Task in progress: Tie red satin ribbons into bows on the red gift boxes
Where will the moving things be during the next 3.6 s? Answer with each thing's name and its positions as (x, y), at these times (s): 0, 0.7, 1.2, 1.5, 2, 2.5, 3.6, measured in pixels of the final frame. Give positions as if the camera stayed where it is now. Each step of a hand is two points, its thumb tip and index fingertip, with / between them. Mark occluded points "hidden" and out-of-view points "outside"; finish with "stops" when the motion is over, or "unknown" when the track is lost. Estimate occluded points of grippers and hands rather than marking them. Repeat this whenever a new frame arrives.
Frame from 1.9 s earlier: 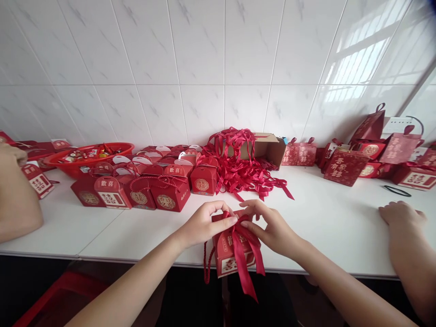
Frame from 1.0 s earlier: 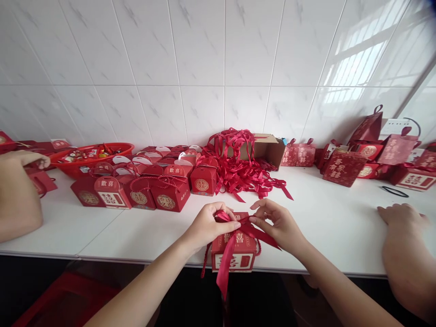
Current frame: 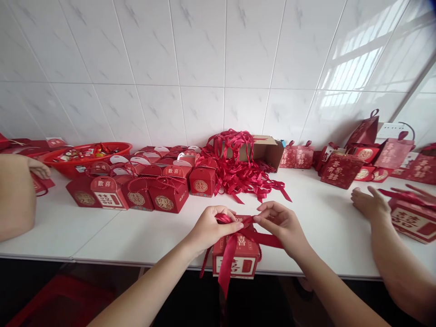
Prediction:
red gift box with cord handles: (235, 252) (238, 251) (295, 206) (338, 181) stops
red satin ribbon: (245, 227) (240, 231) (296, 191) (341, 170) stops
red gift box with cord handles: (169, 194) (169, 194) (169, 194) (169, 194) (171, 193) (200, 207) (218, 221)
left hand: (245, 223)/(239, 226) (223, 206)/(223, 205) (209, 217)/(216, 218) (213, 215)/(205, 202) (178, 195)/(162, 184) (189, 214)/(192, 210) (216, 227)/(211, 202)
right hand: (255, 217)/(258, 212) (274, 241)/(264, 203) (284, 225)/(313, 207) (294, 225)/(302, 219) (294, 227)/(300, 219) (284, 232)/(284, 223) (268, 190)/(262, 183)

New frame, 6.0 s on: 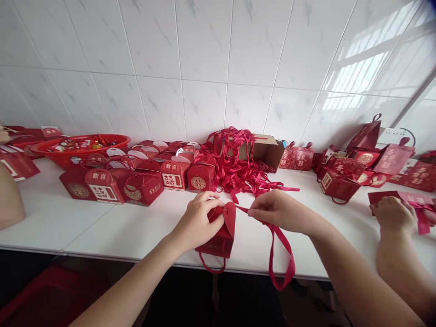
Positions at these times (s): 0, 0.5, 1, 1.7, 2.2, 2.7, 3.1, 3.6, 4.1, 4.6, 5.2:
red gift box with cord handles: (217, 232) (217, 231) (218, 232) (217, 231) (224, 237) (225, 237) (225, 235) (225, 234) (230, 235) stops
red satin ribbon: (281, 238) (277, 238) (262, 252) (253, 234) (258, 239) (257, 239) (220, 209) (239, 214) (238, 214) (245, 230) (249, 215)
left hand: (223, 215)/(227, 209) (224, 216)/(228, 212) (220, 204)/(225, 206) (206, 210)/(204, 203) (209, 209)/(206, 199) (211, 208)/(212, 210) (170, 217)/(171, 220) (220, 205)/(213, 214) (199, 220)/(187, 224) (201, 241)/(201, 256) (196, 248)/(202, 241)
right hand: (248, 212)/(260, 225) (241, 216)/(249, 225) (233, 208)/(233, 206) (250, 169)/(245, 176) (216, 207)/(214, 212) (216, 208)/(212, 210) (247, 206)/(248, 202) (243, 223)/(250, 231) (259, 214)/(266, 226) (257, 242)/(252, 246) (252, 229)/(250, 218)

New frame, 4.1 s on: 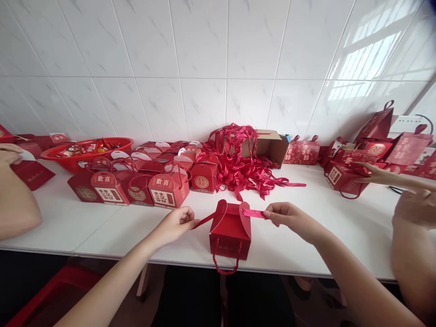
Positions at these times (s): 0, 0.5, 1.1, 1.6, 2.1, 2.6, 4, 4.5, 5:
red satin ribbon: (243, 212) (251, 228) (254, 212) (245, 210) (234, 208) (239, 202) (242, 179) (230, 170) (235, 194)
left hand: (203, 219)/(192, 223) (206, 240)/(207, 255) (201, 247)/(207, 240) (192, 217)/(195, 212) (171, 200)/(175, 199) (206, 136)/(212, 132) (246, 160)/(235, 173) (221, 151)/(230, 155) (199, 178)/(196, 169)
right hand: (264, 211)/(271, 223) (263, 240)/(259, 244) (258, 227)/(255, 215) (270, 209)/(272, 209) (287, 197)/(287, 201) (276, 138)/(278, 157) (246, 160)/(243, 170) (255, 166)/(237, 166) (290, 180)/(291, 196)

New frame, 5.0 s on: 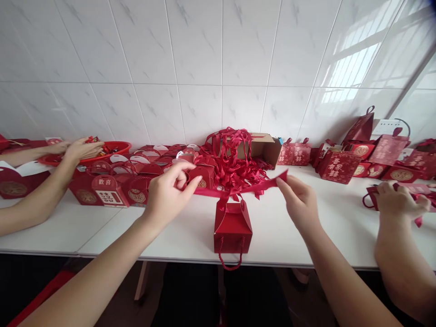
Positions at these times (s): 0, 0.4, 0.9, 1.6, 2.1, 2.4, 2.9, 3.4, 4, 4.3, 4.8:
red gift box with cord handles: (233, 229) (233, 229) (233, 231) (235, 230) (235, 230) (234, 233) (235, 236) (236, 238) (233, 238) stops
red satin ribbon: (230, 193) (234, 213) (232, 217) (235, 218) (233, 216) (232, 219) (248, 217) (243, 212) (237, 216) (237, 214) (230, 219)
left hand: (197, 179)/(195, 172) (184, 218)/(187, 217) (224, 217)/(226, 207) (228, 220)/(217, 216) (228, 222)/(215, 218) (221, 226)/(201, 219) (245, 229)/(236, 211) (236, 204)/(233, 199) (228, 207)/(219, 210) (226, 205)/(221, 219) (238, 206)/(228, 222)
right hand: (279, 180)/(281, 195) (285, 209)/(286, 204) (234, 223)/(228, 209) (244, 214)/(257, 226) (246, 214)/(260, 227) (251, 216)/(268, 228) (263, 212)/(265, 224) (243, 216)/(239, 214) (239, 213)/(232, 220) (240, 212)/(234, 217) (234, 215)/(227, 220)

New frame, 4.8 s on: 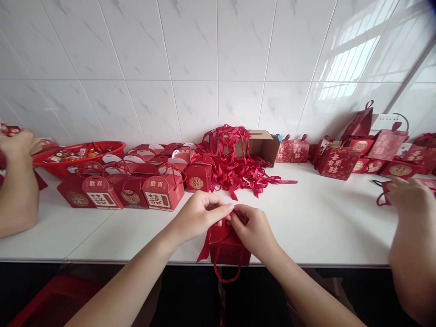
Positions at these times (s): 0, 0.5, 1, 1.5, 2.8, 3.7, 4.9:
red gift box with cord handles: (229, 242) (229, 242) (228, 242) (230, 243) (228, 249) (224, 251) (223, 246)
red satin ribbon: (228, 220) (234, 212) (226, 213) (229, 213) (230, 221) (221, 227) (226, 227)
left hand: (234, 206)/(225, 223) (235, 209)/(231, 206) (230, 217)/(224, 208) (227, 213)/(223, 204) (223, 220)/(224, 222) (214, 215)/(222, 217) (214, 226)/(216, 224)
right hand: (231, 215)/(225, 220) (229, 211)/(230, 230) (231, 211)/(240, 210) (232, 217)/(230, 219) (247, 231)/(235, 222) (243, 233)/(216, 232) (243, 228)/(220, 238)

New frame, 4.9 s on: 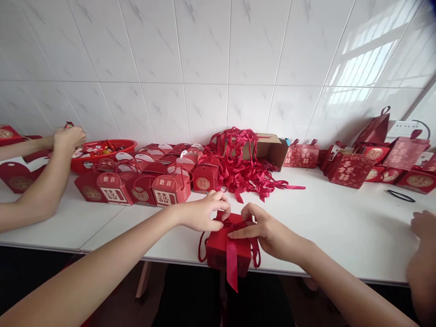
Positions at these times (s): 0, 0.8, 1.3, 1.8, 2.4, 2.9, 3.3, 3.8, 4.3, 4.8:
red satin ribbon: (232, 229) (234, 222) (238, 222) (240, 224) (241, 225) (241, 229) stops
left hand: (221, 226)/(223, 224) (235, 226)/(228, 225) (238, 218)/(231, 221) (242, 226)/(232, 223) (240, 225)/(229, 228) (242, 234)/(227, 229) (243, 234)/(232, 229) (242, 232)/(228, 229) (242, 228)/(224, 232) (243, 231)/(236, 233)
right hand: (250, 231)/(226, 239) (248, 219)/(239, 204) (247, 215)/(244, 211) (248, 215)/(254, 215) (251, 218)/(258, 218) (253, 216)/(266, 221) (259, 215)/(252, 225) (246, 217)/(240, 222) (242, 220)/(237, 226) (248, 213)/(239, 217)

